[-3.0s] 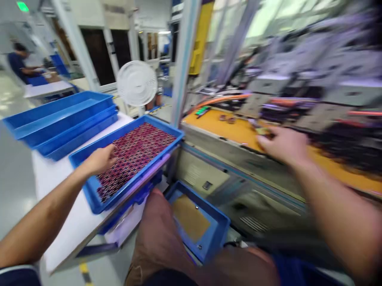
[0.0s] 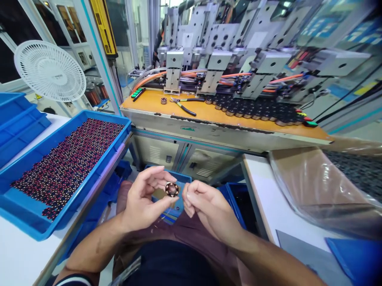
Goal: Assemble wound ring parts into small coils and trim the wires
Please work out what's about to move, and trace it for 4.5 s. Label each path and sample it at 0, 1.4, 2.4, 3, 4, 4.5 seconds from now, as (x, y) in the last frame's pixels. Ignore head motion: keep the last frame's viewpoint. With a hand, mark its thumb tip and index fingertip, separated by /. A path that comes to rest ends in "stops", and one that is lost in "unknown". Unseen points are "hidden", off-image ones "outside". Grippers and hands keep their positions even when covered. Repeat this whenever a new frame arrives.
small wound coil ring: (172, 190) (180, 204) (178, 205) (177, 207) stops
left hand: (177, 200)/(165, 168) (180, 216)/(183, 198) (177, 216)/(180, 198) (176, 220)/(181, 197) (170, 224)/(180, 202) (174, 223)/(182, 201)
right hand: (188, 190)/(188, 199) (186, 202)/(195, 207) (182, 196)/(191, 201) (185, 202)/(188, 213) (189, 216)/(183, 209) (189, 212)/(184, 213)

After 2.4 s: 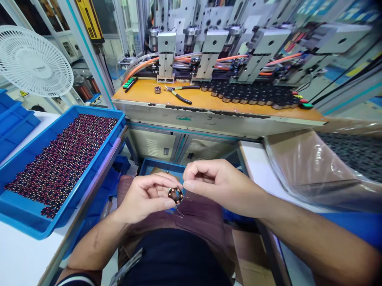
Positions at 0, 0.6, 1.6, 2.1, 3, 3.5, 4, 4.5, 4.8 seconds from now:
small wound coil ring: (175, 195) (175, 197) (171, 201) (173, 199) (179, 194) (176, 187) (177, 194) (175, 186) (178, 197)
left hand: (176, 206)/(178, 189) (174, 210)/(178, 187) (168, 215)/(177, 193) (172, 213)/(179, 191) (167, 215)/(166, 201) (176, 198)/(176, 185) (168, 189)/(182, 189) (160, 194)/(158, 187) (171, 187)/(182, 193)
right hand: (179, 186)/(188, 190) (183, 192)/(186, 202) (187, 205)/(181, 198) (187, 201)/(182, 203) (192, 188)/(191, 195) (191, 191)/(187, 195) (190, 191)/(187, 196) (189, 182)/(185, 188) (190, 192)/(185, 197)

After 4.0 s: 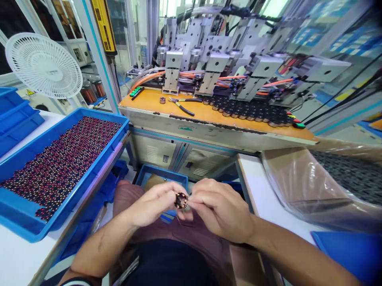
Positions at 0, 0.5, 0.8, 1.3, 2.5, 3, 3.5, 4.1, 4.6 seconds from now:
small wound coil ring: (181, 201) (179, 193) (181, 204) (181, 195) (175, 185) (186, 187) (175, 190) (176, 189) (171, 186)
left hand: (173, 195)/(184, 197) (165, 199)/(161, 193) (174, 194)/(184, 201) (161, 186)/(173, 186) (176, 197)/(171, 185) (158, 175)/(160, 173) (183, 202)/(179, 181) (177, 198)/(177, 182) (170, 194)/(179, 185)
right hand: (194, 199)/(190, 204) (192, 190)/(189, 195) (194, 199)/(189, 204) (191, 190)/(188, 197) (180, 193)/(183, 200) (183, 193)/(184, 184) (185, 201)/(179, 195) (186, 191)/(184, 197) (211, 195)/(202, 190)

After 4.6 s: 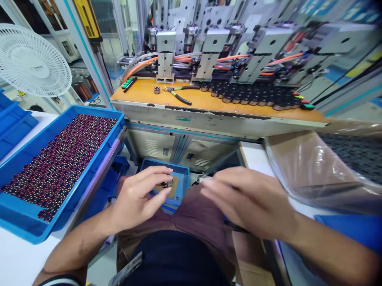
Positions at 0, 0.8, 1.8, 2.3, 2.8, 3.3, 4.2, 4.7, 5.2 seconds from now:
green and black cutting pliers: (178, 93) (178, 93) (178, 160) (178, 207) (176, 207) (174, 205) (181, 209) (179, 208) (178, 207)
small wound coil ring: (167, 183) (165, 187) (127, 189) (144, 181) (150, 182) (149, 182) (154, 188) stops
left hand: (166, 192)/(175, 182) (164, 198)/(170, 188) (133, 194)/(133, 187) (145, 188)/(145, 181) (151, 191)/(152, 183) (150, 191)/(152, 183) (152, 200)/(142, 197) stops
right hand: (209, 191)/(200, 186) (176, 186)/(185, 197) unknown

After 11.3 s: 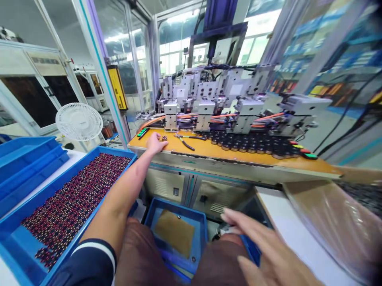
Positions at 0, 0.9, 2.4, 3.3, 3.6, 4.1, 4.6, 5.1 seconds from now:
small wound coil ring: (164, 138) (127, 219) (166, 234) (167, 239) (168, 245) (170, 249) (176, 256) (171, 248)
left hand: (168, 143)/(162, 137) (129, 223)/(119, 209) (171, 252)/(155, 213) (171, 263)/(168, 233) (171, 259)/(169, 234) (171, 262)/(173, 240) (178, 272)/(180, 247) (173, 266)/(172, 242)
right hand: (241, 251)/(243, 217) (164, 154)/(166, 151) (171, 236)/(177, 242) (170, 237)/(178, 247) (177, 239)/(189, 256) (185, 241)/(194, 251) (167, 234)/(175, 241) (177, 243)/(178, 252)

